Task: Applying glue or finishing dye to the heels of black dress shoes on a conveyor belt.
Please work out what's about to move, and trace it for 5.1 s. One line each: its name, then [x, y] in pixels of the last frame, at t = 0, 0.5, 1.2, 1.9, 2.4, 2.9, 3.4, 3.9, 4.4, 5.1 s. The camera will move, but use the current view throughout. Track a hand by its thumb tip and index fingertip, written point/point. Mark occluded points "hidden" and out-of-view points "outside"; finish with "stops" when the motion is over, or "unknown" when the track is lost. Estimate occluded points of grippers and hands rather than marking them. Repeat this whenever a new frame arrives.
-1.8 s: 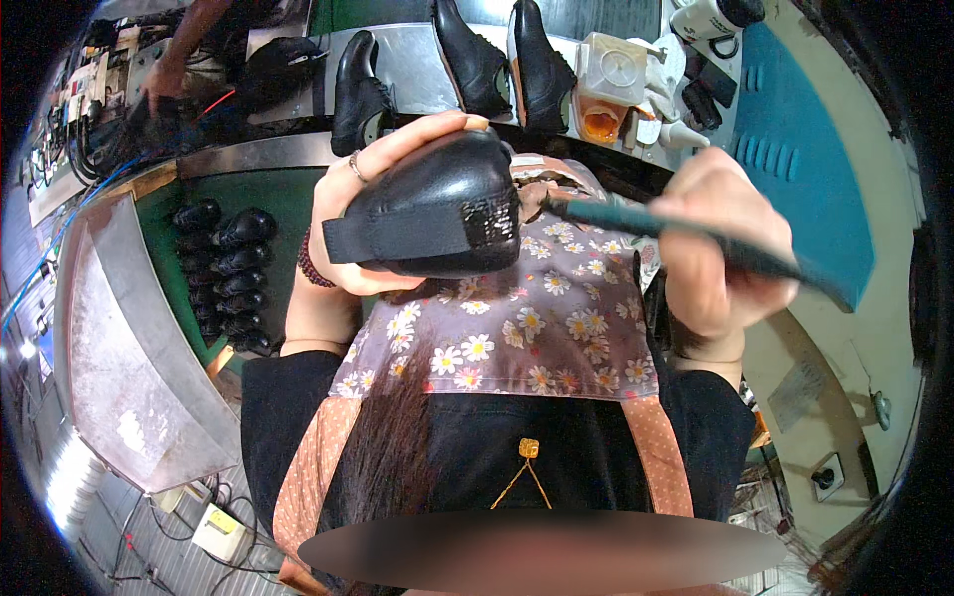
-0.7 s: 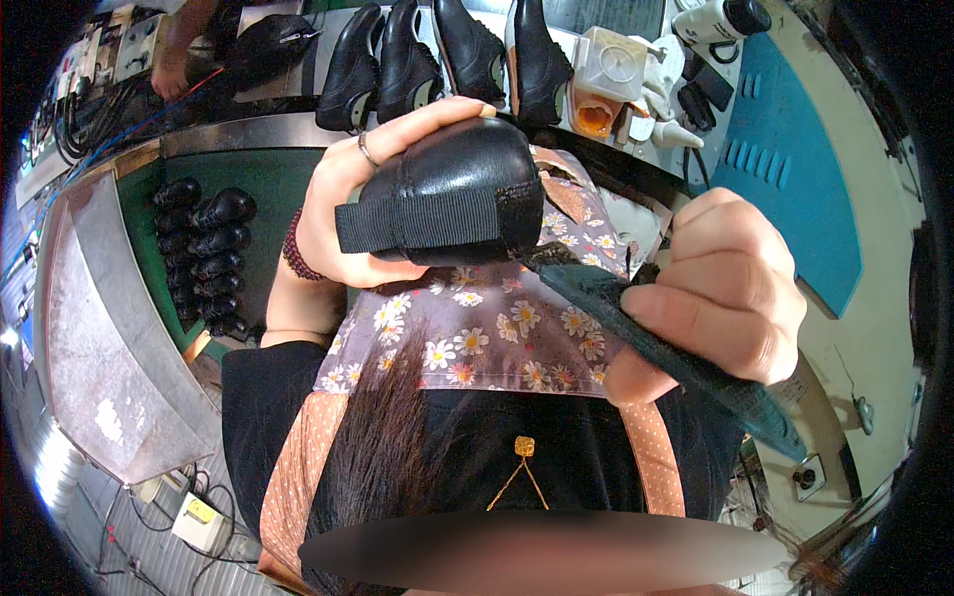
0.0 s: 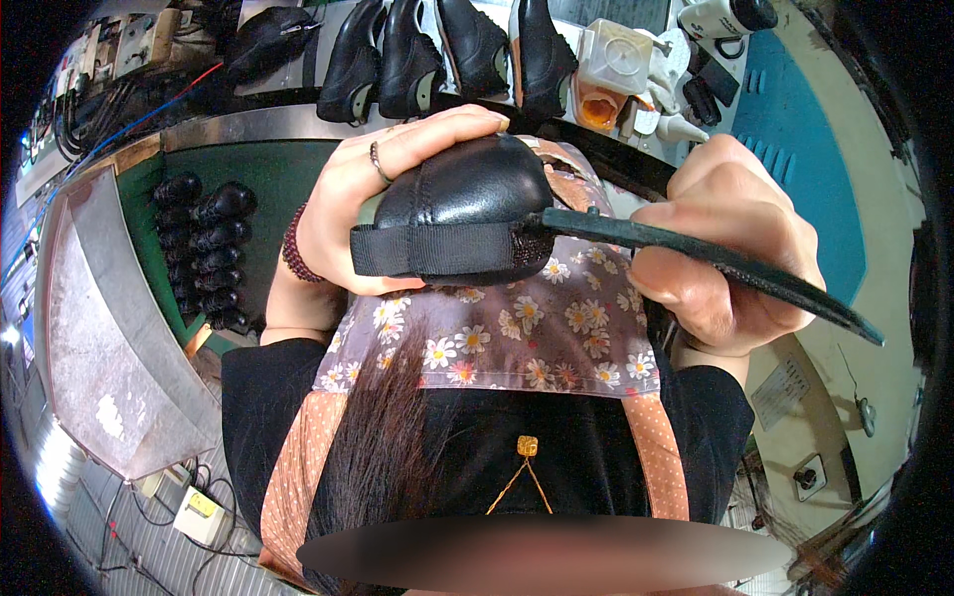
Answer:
teal-handled brush: [701, 253] [664, 211] [409, 169] [349, 344] [346, 357] [278, 315] [400, 132] [464, 116] [617, 135] [627, 139]
black dress shoe: [459, 212] [364, 225] [286, 314] [273, 336] [262, 342] [237, 369] [281, 325] [258, 323] stops
black dress shoe: [352, 66] [352, 66] [352, 66] [352, 66] [352, 66] [352, 66] [352, 66] [352, 66] [352, 66] [337, 137]
left hand: [442, 282]/[481, 120] [433, 270]/[434, 121] [377, 319]/[323, 211] [354, 328]/[297, 239] [341, 325]/[287, 241] [315, 369]/[262, 276] [286, 304]/[273, 307] [276, 305]/[257, 332] [448, 76]/[429, 34] [364, 156]/[356, 159]
right hand: [600, 339]/[634, 235] [603, 233]/[609, 191] [409, 232]/[402, 173] [385, 378]/[325, 321] [377, 402]/[334, 348] [315, 321]/[262, 302] [403, 173]/[377, 147] [452, 155]/[441, 125] [586, 140]/[585, 111] [615, 124]/[616, 129]

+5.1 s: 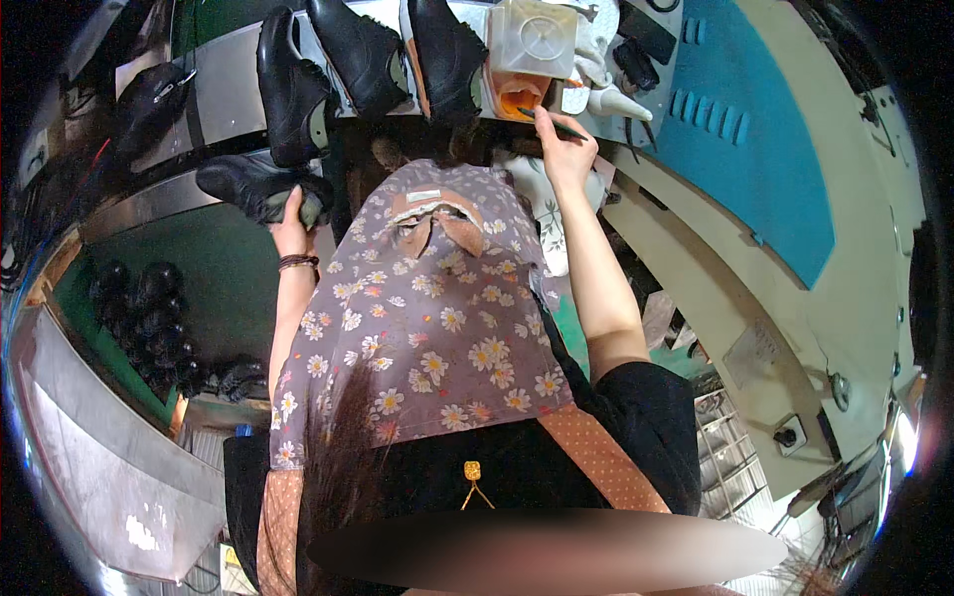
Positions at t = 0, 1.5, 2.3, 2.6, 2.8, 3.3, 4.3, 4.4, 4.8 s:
teal-handled brush: [555, 125] [554, 241] [585, 308] [661, 321] [623, 366] [597, 328] [608, 297] [610, 332] [607, 317]
black dress shoe: [261, 186] [309, 283] [341, 338] [345, 346] [354, 365] [347, 370] [352, 354] [345, 351] [347, 363]
left hand: [294, 190]/[288, 192] [356, 275]/[331, 150] [379, 311]/[370, 164] [373, 325]/[368, 166] [373, 347]/[378, 185] [374, 368]/[383, 188] [377, 347]/[376, 185] [376, 351]/[374, 187] [348, 366]/[351, 184]
right hand: [540, 112]/[543, 116] [593, 235]/[529, 222] [570, 330]/[568, 262] [598, 322]/[622, 289] [579, 424]/[579, 309] [540, 358]/[548, 288] [578, 299]/[579, 249] [594, 341]/[577, 265] [552, 317]/[552, 288]

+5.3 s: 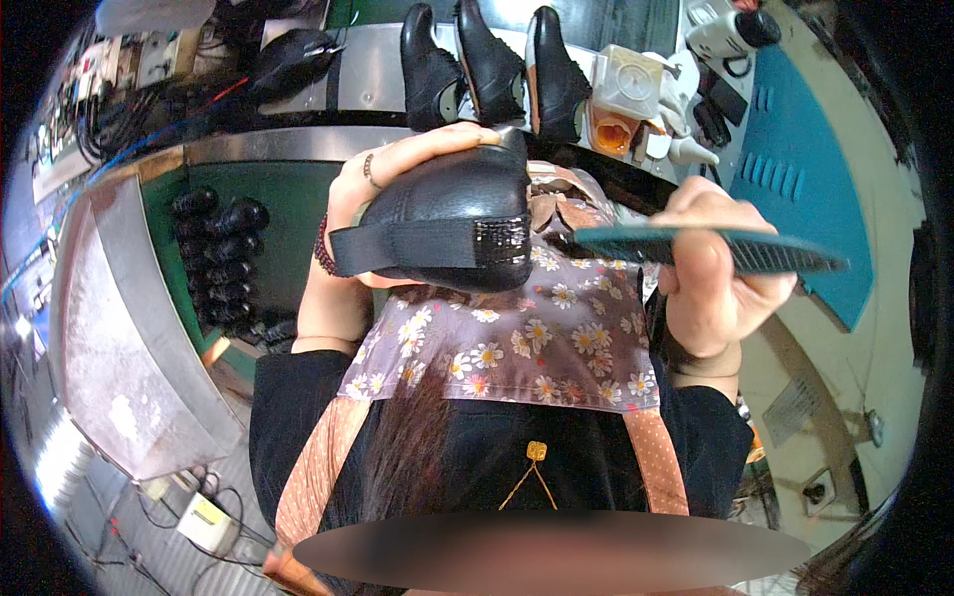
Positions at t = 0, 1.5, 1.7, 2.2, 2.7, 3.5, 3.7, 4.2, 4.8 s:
teal-handled brush: [698, 247] [374, 334] [366, 332] [377, 329] [424, 158] [535, 129] [623, 133] [660, 184] [623, 152]
black dress shoe: [444, 218] [321, 302] [328, 298] [318, 301] [300, 316] [286, 297] stops
black dress shoe: [429, 72] [429, 72] [429, 72] [429, 72] [429, 72] [429, 72] [429, 72] [421, 48] [378, 142]
left hand: [405, 264]/[465, 128] [345, 305]/[310, 256] [350, 299]/[313, 253] [345, 304]/[310, 252] [337, 314]/[280, 287] [294, 265]/[266, 278] [433, 125]/[396, 100] [460, 93]/[399, 63] [395, 146]/[381, 159]
right hand: [649, 249]/[653, 223] [406, 321]/[333, 326] [402, 323]/[324, 324] [403, 332]/[339, 309] [424, 187]/[389, 164] [529, 143]/[516, 128] [597, 143]/[588, 122] [643, 174]/[649, 166] [608, 143]/[617, 150]

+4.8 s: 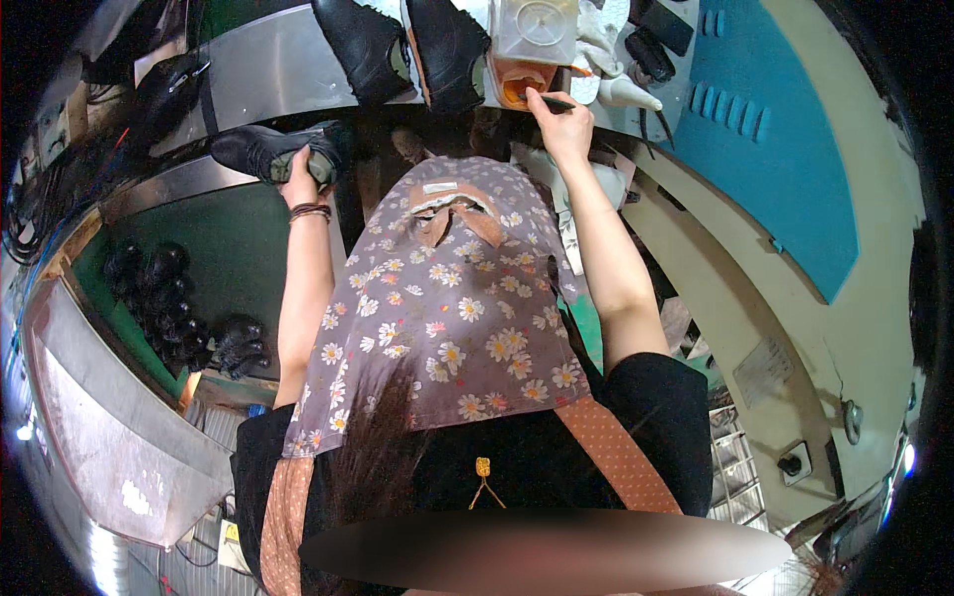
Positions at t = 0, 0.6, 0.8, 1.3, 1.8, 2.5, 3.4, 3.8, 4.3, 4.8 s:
teal-handled brush: [552, 100] [570, 110] [575, 121] [572, 207] [585, 269] [648, 362] [620, 391] [622, 342] [617, 364] [629, 312]
black dress shoe: [279, 153] [276, 157] [286, 152] [340, 217] [347, 257] [352, 278] [372, 287] [376, 280] [359, 277] [342, 281]
left hand: [302, 145]/[294, 159] [302, 172]/[325, 132] [309, 165]/[321, 118] [363, 254]/[337, 128] [361, 296]/[342, 140] [364, 347]/[348, 143] [360, 317]/[369, 170] [382, 317]/[373, 165] [360, 245]/[362, 178] [298, 250]/[341, 176]
right hand: [533, 94]/[544, 99] [554, 96]/[562, 123] [570, 97]/[571, 126] [575, 183]/[535, 191] [566, 270]/[545, 239] [609, 399]/[614, 303] [576, 426]/[583, 355] [560, 343]/[582, 312] [582, 380]/[583, 329] [591, 304]/[580, 274]

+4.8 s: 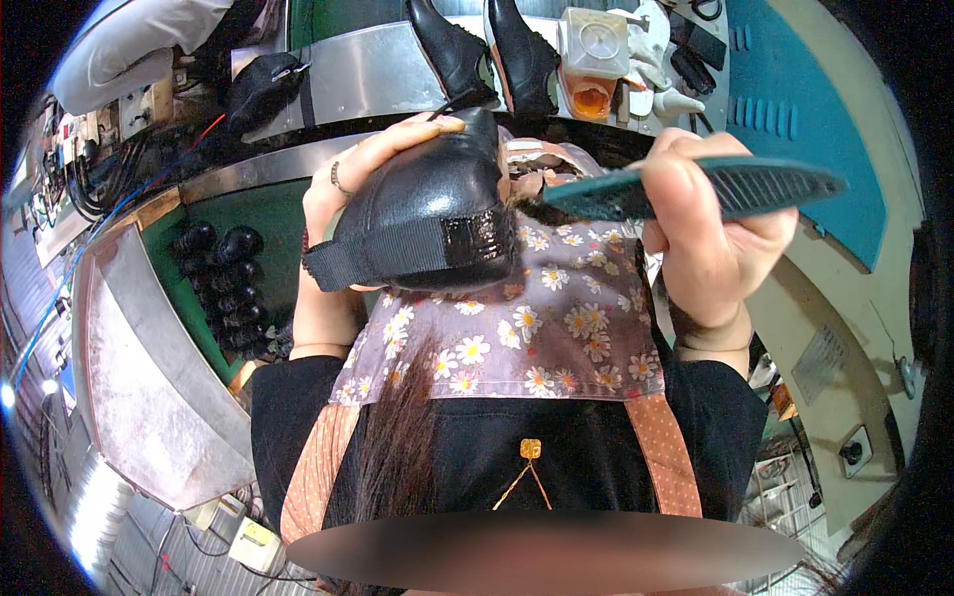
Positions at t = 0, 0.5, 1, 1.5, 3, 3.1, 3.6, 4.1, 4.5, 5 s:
teal-handled brush: [683, 189] [657, 327] [630, 353] [656, 298] [526, 86] [540, 75] [605, 69] [696, 136] [676, 158] [633, 139]
black dress shoe: [426, 209] [398, 206] [398, 200] [407, 209] [244, 289] [286, 285] [284, 297] stops
black dress shoe: [450, 54] [450, 54] [450, 54] [450, 54] [450, 54] [450, 54] [450, 54] [468, 33] [414, 65] [400, 79]
left hand: [391, 173]/[434, 125] [431, 257]/[428, 109] [438, 256]/[431, 116] [449, 239]/[441, 124] [328, 258]/[288, 259] [314, 259]/[297, 279] [299, 270]/[270, 287] [569, 71]/[501, 48] [432, 105]/[414, 96] [411, 109]/[436, 81]
right hand: [647, 167]/[638, 169] [592, 409]/[654, 277] [540, 394]/[603, 296] [580, 397]/[620, 237] [498, 99]/[512, 103] [511, 85]/[534, 93] [576, 70]/[588, 79] [673, 130]/[676, 112] [660, 138]/[657, 149] [615, 126]/[626, 132]

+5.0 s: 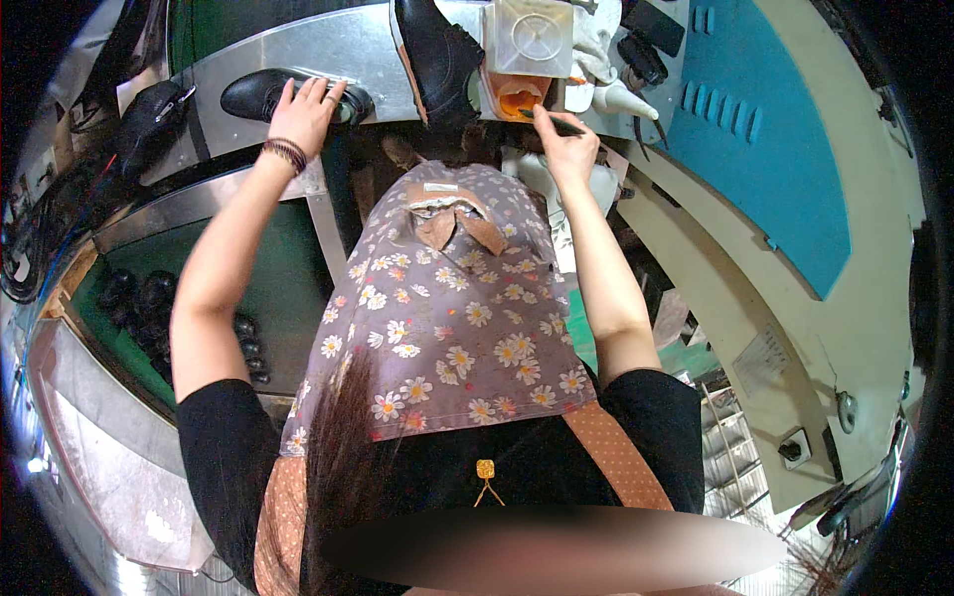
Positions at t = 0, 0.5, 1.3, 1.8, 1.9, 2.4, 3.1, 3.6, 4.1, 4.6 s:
teal-handled brush: [556, 124] [556, 115] [593, 323] [560, 327] [558, 337] [643, 359] [573, 425] [589, 372] [612, 323] [652, 349]
black dress shoe: [295, 98] [294, 103] [210, 525] [234, 497] [244, 479] [276, 455] [319, 400] [326, 383] [318, 375] [321, 390]
left hand: [315, 113]/[340, 78] [303, 110]/[326, 70] [359, 287]/[328, 130] [352, 327]/[335, 158] [349, 331]/[335, 162] [342, 367]/[344, 173] [360, 379]/[375, 196] [372, 362]/[369, 178] [350, 389]/[363, 186] [344, 350]/[346, 187]
right hand: [536, 111]/[548, 115] [538, 103]/[546, 114] [612, 374]/[573, 279] [535, 355]/[530, 286] [531, 366]/[531, 298] [570, 343]/[598, 311] [526, 502]/[552, 368] [496, 427]/[556, 314] [540, 321]/[567, 296] [612, 368]/[612, 302]

